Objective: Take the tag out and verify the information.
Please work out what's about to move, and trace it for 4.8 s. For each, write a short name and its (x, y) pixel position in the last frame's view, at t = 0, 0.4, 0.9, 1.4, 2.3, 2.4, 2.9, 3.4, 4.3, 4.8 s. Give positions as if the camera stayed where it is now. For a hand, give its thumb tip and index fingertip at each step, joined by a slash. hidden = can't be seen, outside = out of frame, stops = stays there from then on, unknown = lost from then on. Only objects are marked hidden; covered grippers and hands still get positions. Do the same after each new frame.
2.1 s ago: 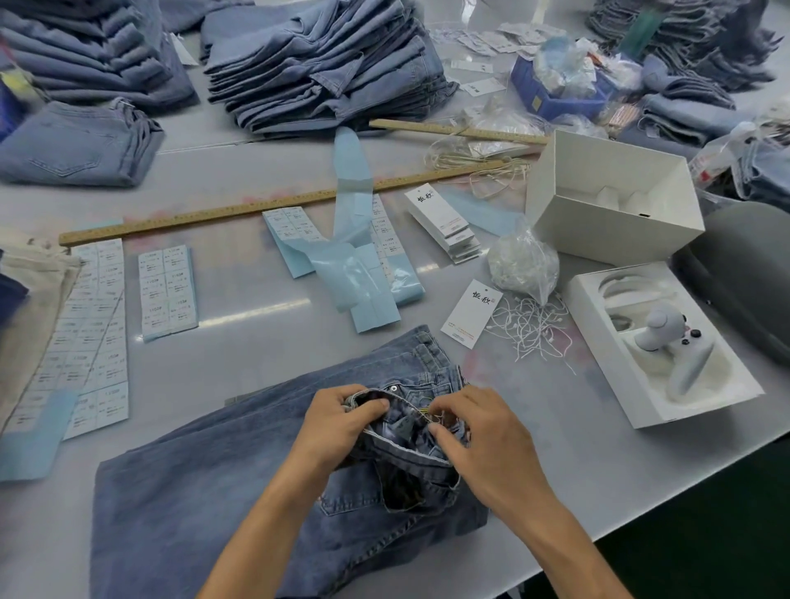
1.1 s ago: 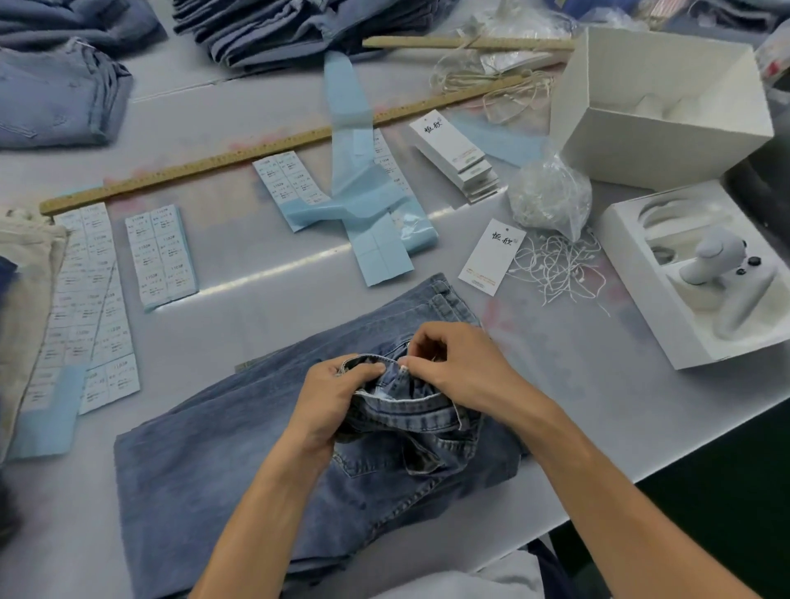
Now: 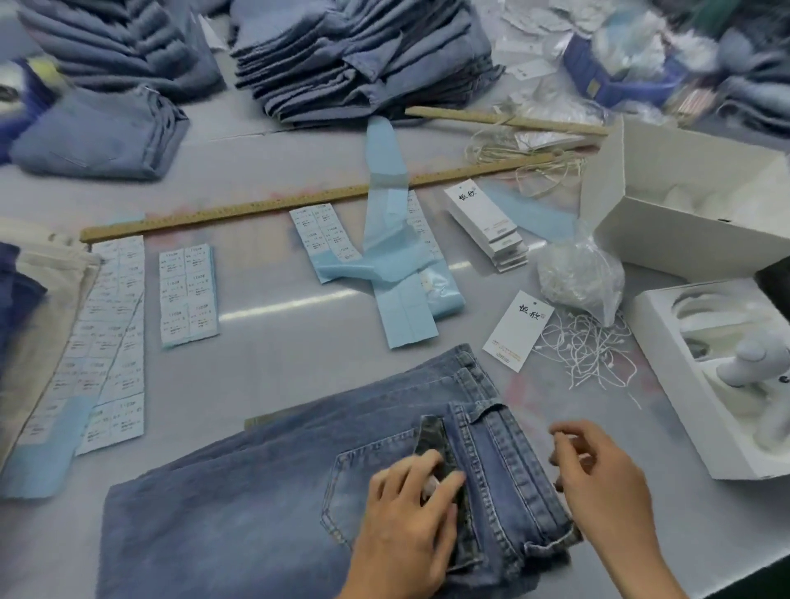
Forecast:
folded blue jeans with camouflage pocket flap: (333, 494) (318, 468) (171, 546) stops
long white label strip with blue end: (86, 361) (86, 361) (86, 361) (95, 342) (88, 356) (87, 358) (90, 359) (76, 367) (61, 367) (60, 367)
left hand: (455, 510)/(464, 480) (346, 445)/(343, 424) (61, 484)/(45, 471) (76, 478)/(78, 454) (54, 495)/(62, 460) (50, 497)/(58, 464) (64, 496)/(70, 464) (50, 510)/(55, 492) (38, 518)/(60, 507) (39, 520)/(63, 508)
right hand: (552, 437)/(544, 438) (424, 433)/(422, 413) (265, 401)/(245, 392) (66, 434)/(75, 418) (67, 444)/(89, 431) (63, 445)/(90, 432) (72, 440)/(89, 438) (52, 467)/(50, 462) (48, 449)/(58, 442) (70, 427)/(64, 431)

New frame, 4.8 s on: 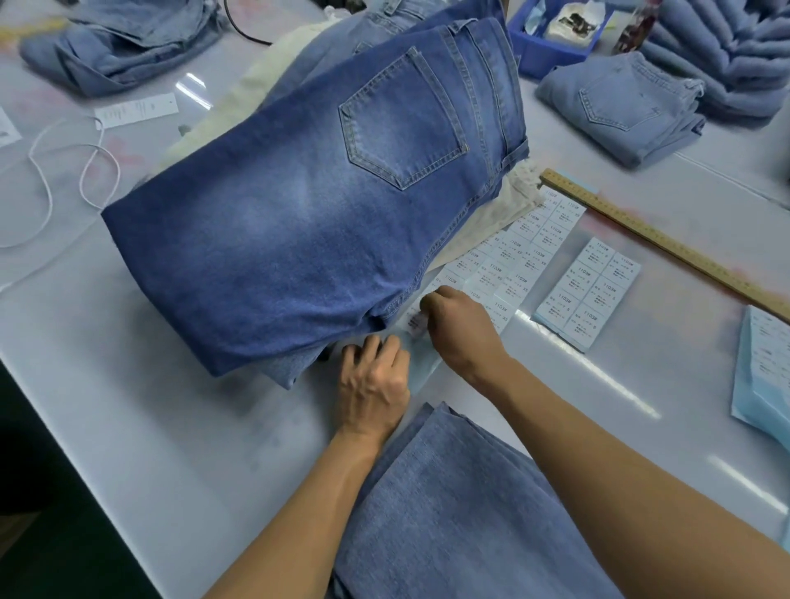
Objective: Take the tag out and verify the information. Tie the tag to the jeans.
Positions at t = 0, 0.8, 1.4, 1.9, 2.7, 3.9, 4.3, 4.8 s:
small white sticker label: (416, 324) (415, 319) (667, 450) outside outside outside hidden outside
left hand: (382, 365)/(394, 370) (389, 354)/(395, 362) (378, 357)/(394, 337) outside outside outside unknown
right hand: (440, 317)/(433, 314) (418, 334)/(414, 336) (678, 456)/(668, 453) outside outside outside unknown

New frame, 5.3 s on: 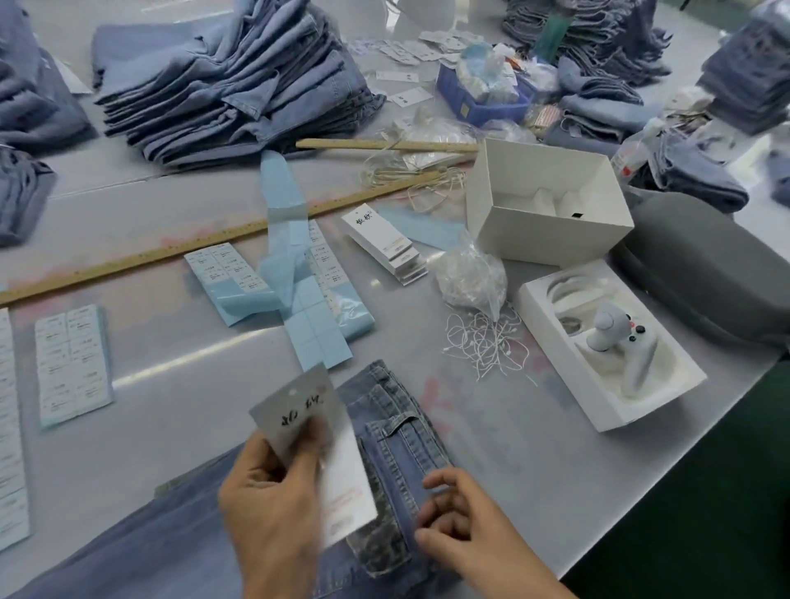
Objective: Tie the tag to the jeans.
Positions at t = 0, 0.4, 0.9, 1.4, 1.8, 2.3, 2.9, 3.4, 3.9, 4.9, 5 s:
white hang tag: (318, 457) (343, 489) (345, 473) (355, 487) (354, 510) (333, 489) (295, 525) (243, 416) (491, 376) (481, 456) (483, 459)
small white sticker label: (314, 451) (343, 499) (340, 468) (350, 482) (349, 503) (314, 505) (280, 507) hidden hidden hidden hidden
white tag string: hidden (456, 352) (441, 346) (338, 420) (343, 436) (313, 479) (186, 444) (352, 430) (566, 342) (388, 415) (382, 402)
left hand: (325, 429)/(312, 414) (332, 466)/(349, 457) (323, 445)/(330, 429) (333, 456)/(335, 420) (335, 476)/(328, 420) (293, 487)/(318, 469) (89, 446)/(96, 452) (351, 431)/(354, 429) (394, 395)/(389, 400) (383, 415)/(388, 414) (359, 393)/(364, 395)
right hand: (420, 540)/(421, 498) (458, 363)/(453, 354) (435, 350)/(433, 347) (338, 422)/(340, 419) (339, 442)/(338, 445) (324, 475)/(327, 477) (344, 458)/(343, 428) (362, 439)/(358, 410) (616, 328)/(615, 328) (390, 421)/(386, 416) (405, 418)/(399, 407)

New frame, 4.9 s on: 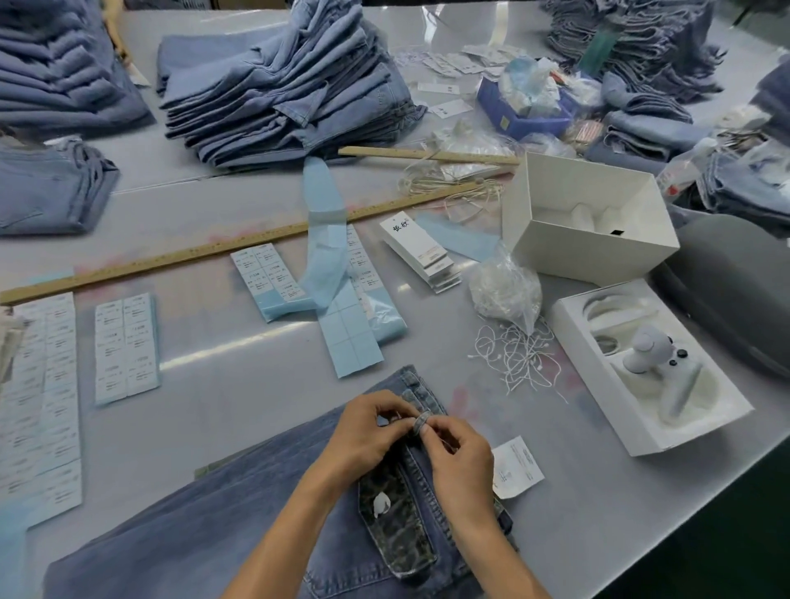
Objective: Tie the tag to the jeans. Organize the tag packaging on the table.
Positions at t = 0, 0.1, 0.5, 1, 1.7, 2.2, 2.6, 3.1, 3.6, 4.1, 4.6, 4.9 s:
white hang tag: (512, 469) (515, 473) (453, 420) (446, 419) (465, 398) (467, 400) (464, 397) (465, 400) (466, 399) (461, 402) (448, 393) (426, 387)
small white sticker label: hidden hidden hidden hidden hidden hidden hidden hidden hidden (457, 403) (442, 395) (421, 393)
white tag string: (420, 420) (415, 407) (389, 392) (423, 401) (429, 400) (426, 408) (426, 409) (426, 416) (424, 413) (423, 419) stops
left hand: (414, 420)/(420, 419) (392, 396)/(397, 399) (347, 361)/(347, 357) (415, 391)/(415, 390) (425, 405)/(434, 392) (424, 413)/(418, 394) (421, 410)/(415, 397) (418, 414)/(414, 407) (414, 410)/(408, 406) (419, 418)/(416, 426) (407, 431)/(415, 448) (431, 429)/(402, 417)
right hand: (421, 427)/(418, 421) (437, 425)/(432, 413) (446, 428)/(437, 410) (427, 403)/(426, 400) (439, 402)/(432, 399) (431, 407)/(427, 406) (430, 405)/(425, 403) (430, 407)/(425, 410) (427, 410)/(421, 411) (425, 421)/(421, 415) (422, 428)/(414, 424) (433, 432)/(426, 427)

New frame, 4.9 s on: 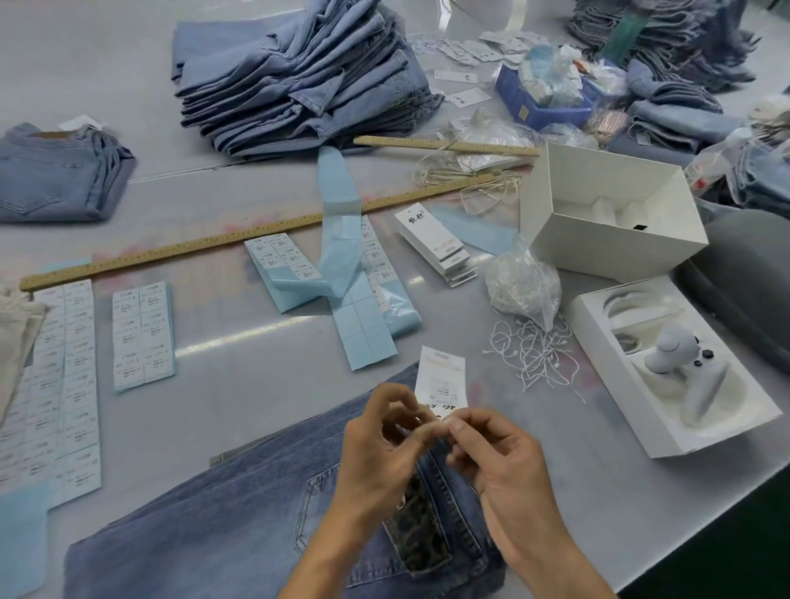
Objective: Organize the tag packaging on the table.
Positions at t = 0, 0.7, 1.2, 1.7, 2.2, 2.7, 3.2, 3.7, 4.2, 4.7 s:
white hang tag: (441, 382) (473, 392) stops
short label strip with curled blue backing: (284, 273) (284, 273) (285, 269) (280, 272) (271, 268) (265, 264) (274, 286) (271, 288) (249, 291) (251, 282)
left hand: (449, 425)/(420, 411) (327, 377)/(334, 366) (274, 263)/(274, 246) (276, 284)/(274, 267) (329, 309)/(323, 280) (275, 300)/(269, 285) (278, 263)/(238, 258) (284, 278)/(274, 261) (248, 277)/(242, 261) (182, 278)/(185, 252)
right hand: (453, 429)/(444, 423) (479, 389)/(487, 369) (347, 258)/(369, 243) (357, 275)/(348, 262) (352, 269)/(344, 246) (313, 292)/(305, 270) (322, 308)/(331, 277) (319, 325)/(327, 313) (319, 330)/(311, 320) (250, 268)/(252, 250)

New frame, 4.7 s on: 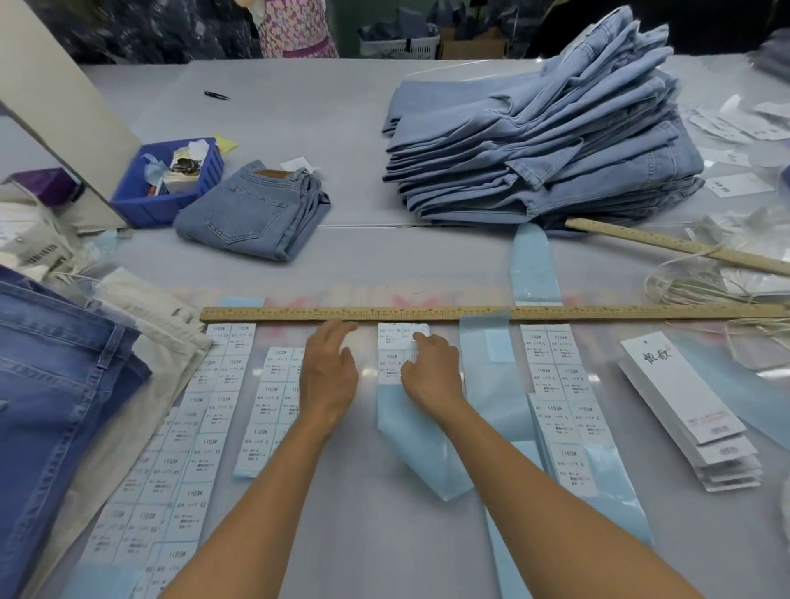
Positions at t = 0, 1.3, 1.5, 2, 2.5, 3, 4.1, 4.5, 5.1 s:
long wooden ruler: (494, 314) (436, 343) (457, 342) (457, 342) (457, 342) (457, 342) (457, 342) (457, 342) (471, 341)
long folded label strip with blue backing: (509, 451) (509, 451) (509, 451) (502, 447) (504, 432) (504, 464) (506, 511) (504, 508) (504, 501)
left hand: (339, 354)/(351, 325) (381, 374)/(405, 349) (502, 512)/(511, 493) outside (498, 531)/(514, 524) (490, 528)/(491, 529) outside unknown
right hand: (413, 362)/(418, 337) (534, 462)/(528, 430) (537, 566)/(569, 507) (548, 573)/(561, 529) (519, 538)/(520, 518) (508, 573)/(488, 530) (481, 407)/(478, 382) (476, 389)/(478, 378) (490, 361)/(480, 351)

